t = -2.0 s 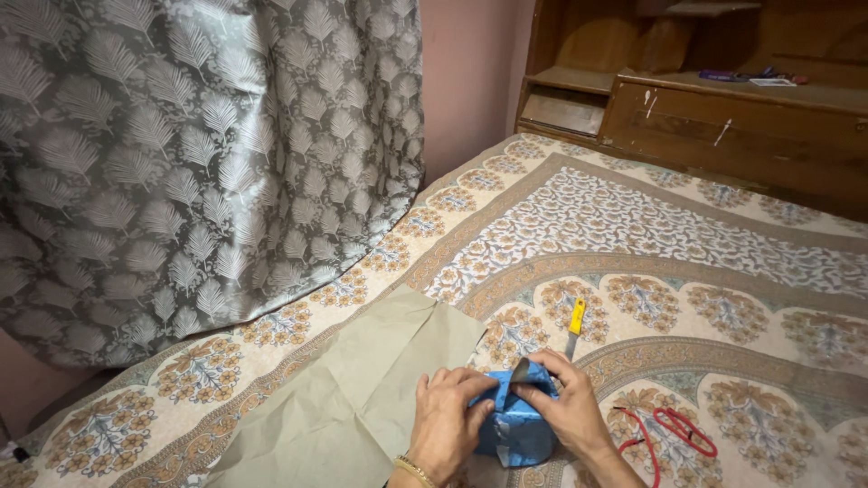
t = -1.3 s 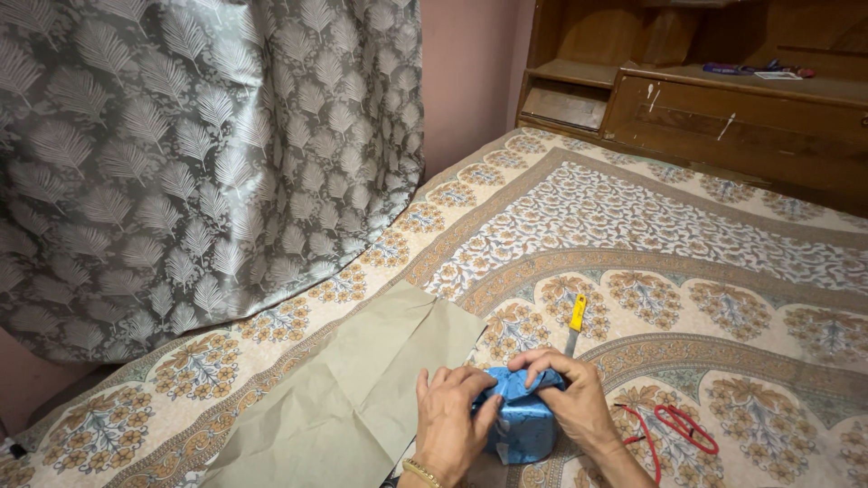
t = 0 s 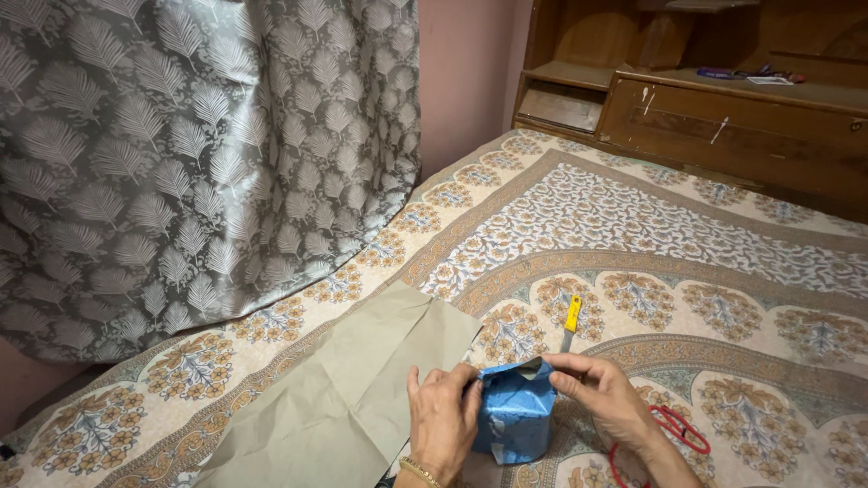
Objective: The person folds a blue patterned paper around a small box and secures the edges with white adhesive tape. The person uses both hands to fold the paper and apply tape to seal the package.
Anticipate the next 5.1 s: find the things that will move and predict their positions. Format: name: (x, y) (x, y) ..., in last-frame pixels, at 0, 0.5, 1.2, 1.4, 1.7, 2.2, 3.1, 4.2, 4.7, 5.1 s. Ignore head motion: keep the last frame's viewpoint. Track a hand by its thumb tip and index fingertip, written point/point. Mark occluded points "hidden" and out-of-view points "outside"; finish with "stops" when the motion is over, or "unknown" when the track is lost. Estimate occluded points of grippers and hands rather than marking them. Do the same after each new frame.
left hand: (477, 384)/(477, 374) (477, 383)/(477, 374) (478, 381)/(477, 375) (477, 380)/(476, 376) (477, 382)/(475, 373) (478, 381)/(476, 376) (496, 395)/(480, 374) (492, 396)/(491, 365) (480, 392)/(487, 370) (482, 392)/(486, 373)
right hand: (552, 379)/(542, 362) (549, 385)/(539, 366) (563, 388)/(557, 351) (545, 393)/(529, 360) (539, 390)/(532, 362) (537, 378)/(540, 367) (548, 405)/(546, 346) (541, 390)/(534, 378) (529, 389)/(522, 364) (533, 386)/(533, 378)

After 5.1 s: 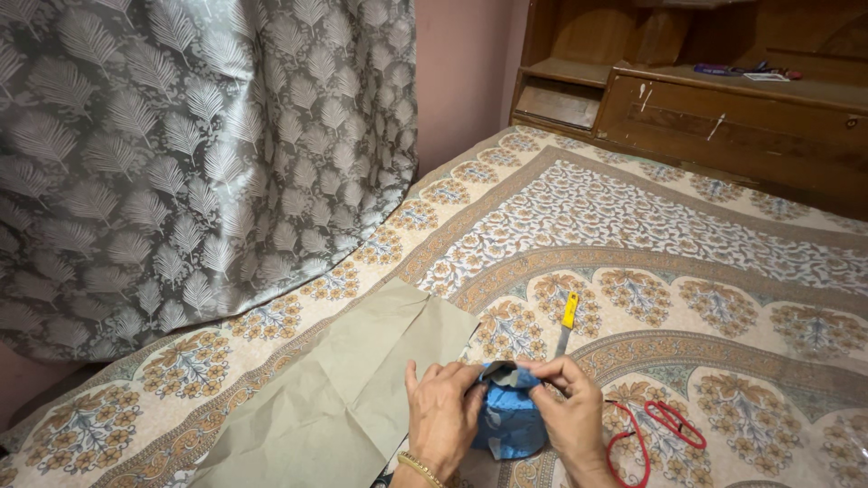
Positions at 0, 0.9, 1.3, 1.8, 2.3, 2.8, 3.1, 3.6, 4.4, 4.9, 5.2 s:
left hand: (480, 388)/(484, 369) (494, 398)/(486, 366) (475, 380)/(480, 366) (489, 382)/(483, 353) (438, 373)/(440, 349) (476, 397)/(473, 366) (477, 396)/(479, 379) (477, 404)/(482, 384) (477, 385)/(481, 377) (482, 392)/(486, 383) (487, 400)/(493, 387)
right hand: (531, 382)/(531, 373) (519, 376)/(525, 342) (539, 383)/(530, 342) (523, 387)/(527, 362) (523, 385)/(527, 359) (520, 384)/(531, 350) (523, 386)/(519, 353) (504, 420)/(485, 356) (496, 399)/(523, 393) (494, 410)/(507, 392) (500, 412)/(514, 391)

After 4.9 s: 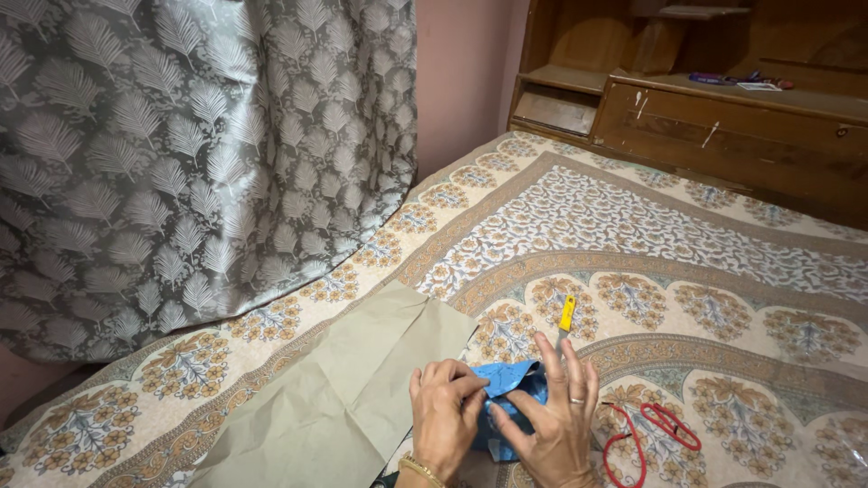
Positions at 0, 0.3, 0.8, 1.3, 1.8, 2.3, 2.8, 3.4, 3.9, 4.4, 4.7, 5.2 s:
left hand: (481, 393)/(485, 384) (486, 401)/(492, 388) (474, 416)/(494, 399) (418, 382)/(421, 357) (459, 401)/(473, 376) (459, 405)/(478, 378) (456, 403)/(474, 383) (462, 409)/(486, 384) (472, 405)/(491, 383) (493, 398)/(497, 384) (498, 389)/(500, 384) (496, 379)/(495, 377)
right hand: (493, 410)/(505, 393) (498, 413)/(512, 392) (504, 416)/(487, 366) (503, 396)/(498, 378) (504, 395)/(500, 380) (505, 398)/(500, 384) (505, 403)/(499, 380) (511, 402)/(510, 391) (511, 402)/(505, 386) (511, 400)/(511, 383) (510, 398)/(521, 364) (507, 398)/(511, 378)

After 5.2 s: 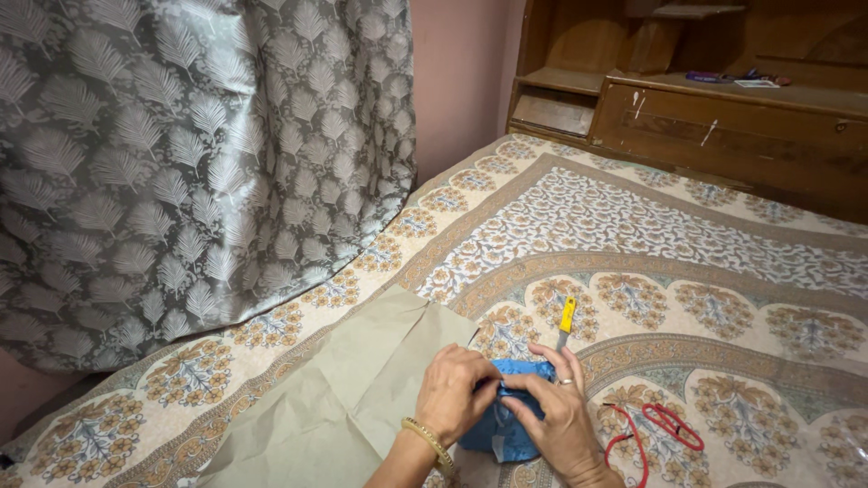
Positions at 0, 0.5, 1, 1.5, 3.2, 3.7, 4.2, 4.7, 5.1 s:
white tape roll: hidden hidden hidden hidden outside outside outside (466, 440) (463, 385)
right hand: (504, 402)/(508, 382) (507, 401)/(511, 383) (506, 402)/(505, 389) (506, 402)/(507, 391) (514, 404)/(508, 388) (517, 401)/(507, 384) (523, 413)/(505, 388) (513, 412)/(504, 390) (519, 418)/(507, 405)

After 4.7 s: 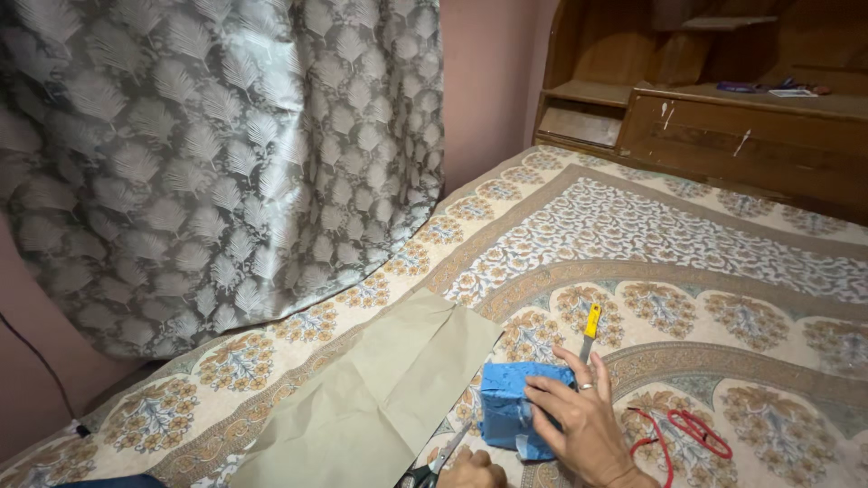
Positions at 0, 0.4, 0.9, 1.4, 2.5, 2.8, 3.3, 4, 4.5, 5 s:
box wrapped in blue paper: (521, 407) (524, 412) (522, 411) (524, 408) (530, 400) (530, 402) (533, 391) (548, 391) stops
white tape roll: (488, 433) (486, 381) (502, 379) (501, 386) (514, 398) (516, 399) (518, 399) (528, 401) stops
left hand: (505, 486)/(497, 476) (484, 387)/(479, 368) (492, 376)/(500, 369) (490, 381)/(492, 376) (513, 399)/(513, 382) (513, 401)/(515, 383) (519, 398)/(518, 387) stops
right hand: (534, 409)/(526, 388) (540, 415)/(528, 402) (534, 410)/(530, 401) (523, 407)/(536, 404) (527, 407)/(533, 404) (526, 409)/(534, 407) (526, 406)/(534, 406) (548, 402)/(557, 410) stops

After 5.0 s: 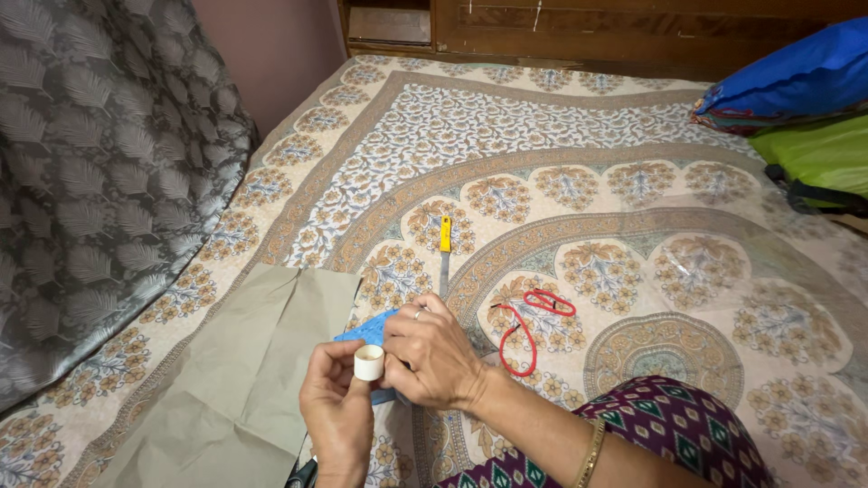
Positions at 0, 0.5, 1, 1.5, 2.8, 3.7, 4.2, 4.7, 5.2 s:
box wrapped in blue paper: (374, 344) (373, 364) (379, 362) (339, 350) (335, 328) (345, 322) stops
white tape roll: (369, 362) (325, 360) (302, 363) (268, 351) (305, 333) (330, 327) (333, 327) (333, 332) (336, 334)
left hand: (371, 360)/(362, 348) (325, 358)/(316, 345) (302, 360)/(293, 349) (269, 347)/(257, 338) (312, 342)/(302, 322) (335, 341)/(327, 307) (338, 342)/(332, 304) (337, 345)/(330, 312) (340, 351)/(332, 315)
right hand: (382, 364)/(395, 362) (379, 386)/(385, 363) (393, 359)/(377, 341) (360, 342)/(341, 331) (341, 339)/(342, 331) (345, 333)/(351, 329) (349, 332)/(354, 331) (345, 335)/(352, 330) (354, 332)/(356, 330)

